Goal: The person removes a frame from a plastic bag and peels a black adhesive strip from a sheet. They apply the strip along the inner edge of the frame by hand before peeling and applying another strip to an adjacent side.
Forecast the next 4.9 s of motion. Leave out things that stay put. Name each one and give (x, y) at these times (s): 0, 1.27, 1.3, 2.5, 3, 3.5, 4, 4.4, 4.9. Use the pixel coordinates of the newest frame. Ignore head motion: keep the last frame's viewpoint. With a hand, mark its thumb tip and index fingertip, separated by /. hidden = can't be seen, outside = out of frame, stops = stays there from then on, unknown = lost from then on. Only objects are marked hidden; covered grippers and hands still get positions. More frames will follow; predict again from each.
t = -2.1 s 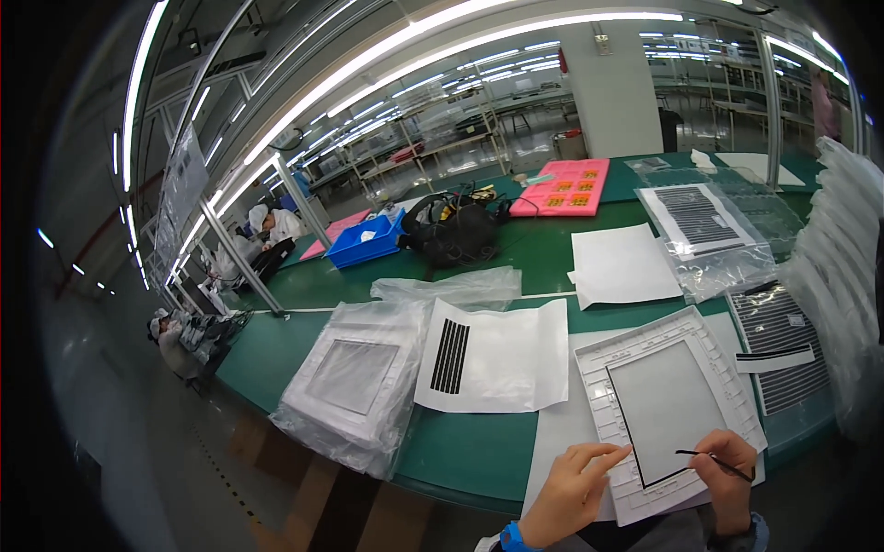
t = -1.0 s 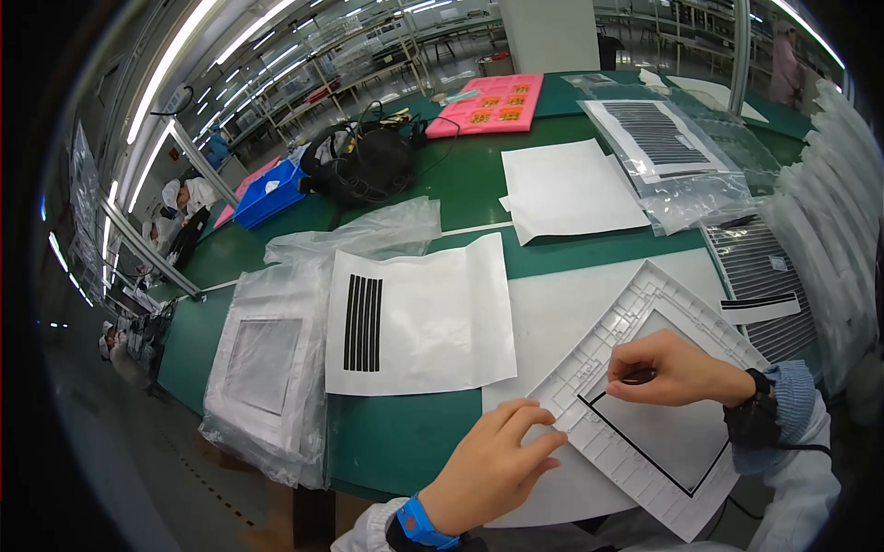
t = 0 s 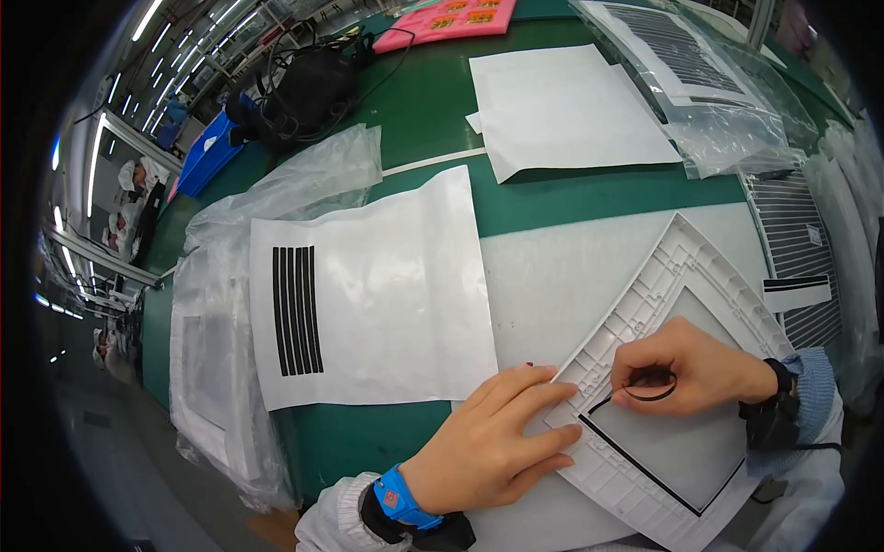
white plastic frame: (677, 411) hidden hidden (680, 388) stops
black adhesive strip: (652, 397) (648, 405) (648, 405) (639, 426) (627, 362) (632, 353) (644, 350) (648, 379) (640, 360)
right hand: (623, 402)/(631, 393) (619, 407)/(628, 398) (619, 408)/(628, 397) (618, 412)/(628, 399) (640, 387)/(646, 360) (626, 363)/(635, 327) (664, 348)/(665, 335) (665, 386)/(674, 374) (653, 356)/(670, 340)

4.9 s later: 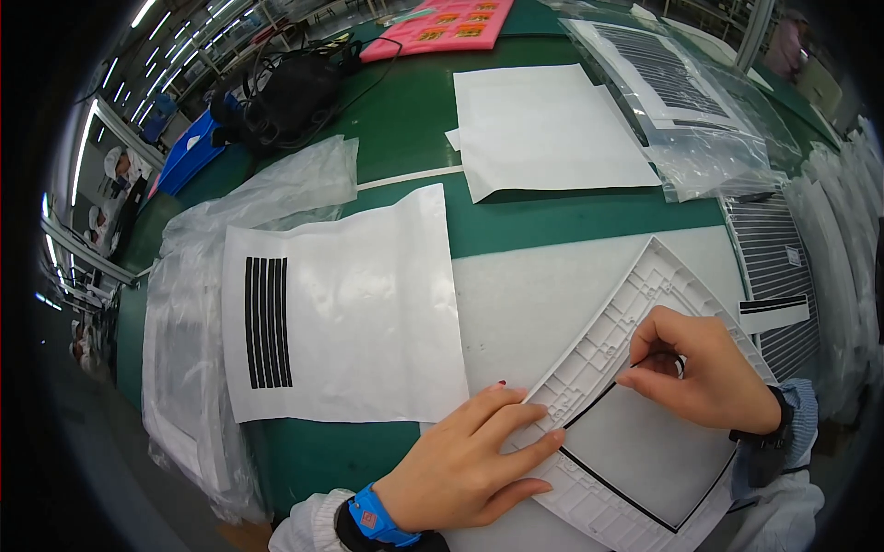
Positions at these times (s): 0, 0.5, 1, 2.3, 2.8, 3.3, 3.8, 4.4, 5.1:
black adhesive strip: (613, 384) (614, 372) (614, 371) (631, 362) stops
right hand: (626, 379)/(644, 364) (622, 371)/(638, 359) (621, 370)/(635, 360) (650, 328)/(656, 323) (647, 326)/(653, 322) (644, 329)/(651, 324) (655, 314)/(666, 301) (654, 316)/(661, 308) (662, 308)/(669, 301)

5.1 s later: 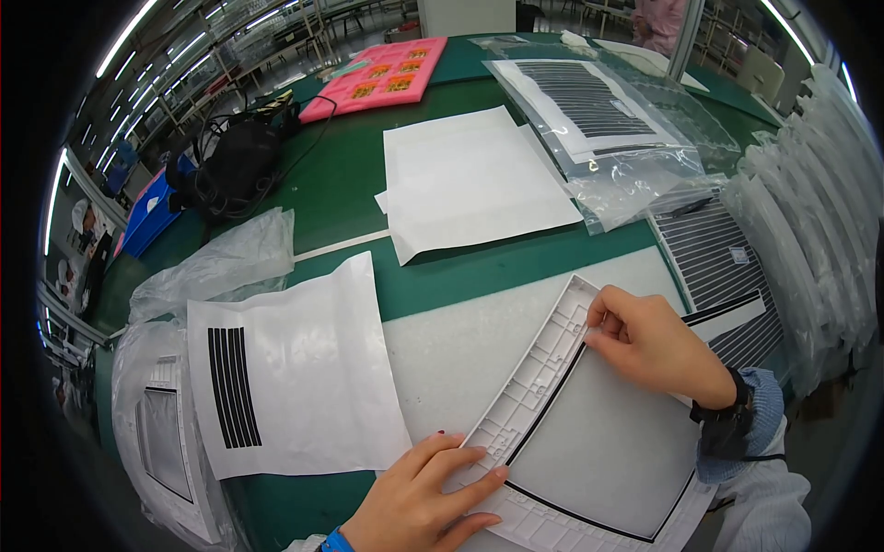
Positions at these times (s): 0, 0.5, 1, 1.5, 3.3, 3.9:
white plastic frame: (604, 435) (602, 435) (611, 442) (619, 427) (558, 435) (567, 434)
black adhesive strip: (550, 402) (551, 401) (580, 415) stops
narrow white backing sheet: (724, 317) (724, 317) (724, 317) (724, 317) (689, 324) (645, 414)
black adhesive strip: hidden hidden hidden hidden (720, 344) (674, 433)
left hand: (489, 518)/(504, 478) (488, 515)/(502, 477) (482, 503)/(490, 480) outside outside/(589, 526) (630, 514)/(626, 498)
right hand: (594, 340)/(601, 331) (591, 335)/(600, 327) (670, 331)/(681, 329) (730, 346)/(721, 348) (722, 393)/(729, 381) (657, 506)/(665, 498)

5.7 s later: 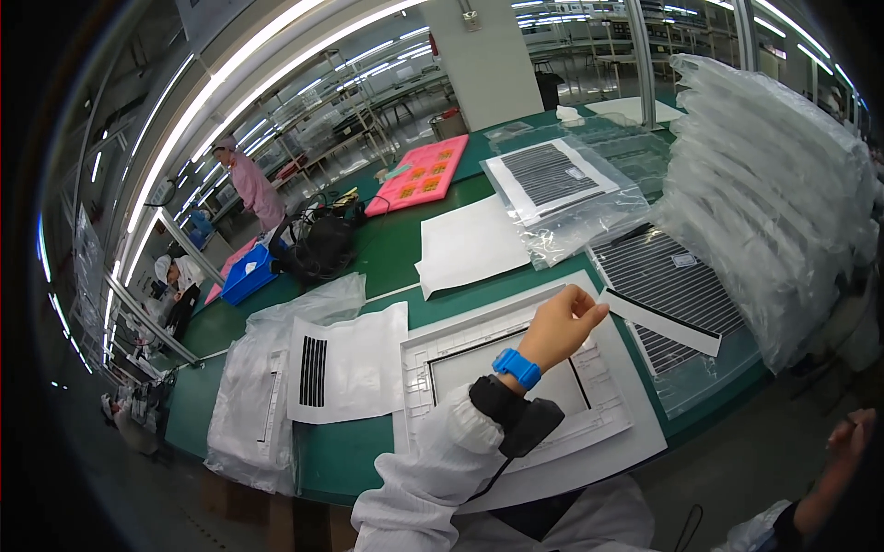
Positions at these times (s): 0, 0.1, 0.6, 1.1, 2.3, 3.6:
black adhesive strip: (849, 421) (829, 422) (607, 425) (615, 420) (478, 520) (586, 460)
left hand: (603, 309)/(589, 321) (612, 330)/(605, 326) (584, 453)/(581, 431) (589, 431)/(583, 428) (453, 545)/(466, 531) (483, 535)/(473, 524)

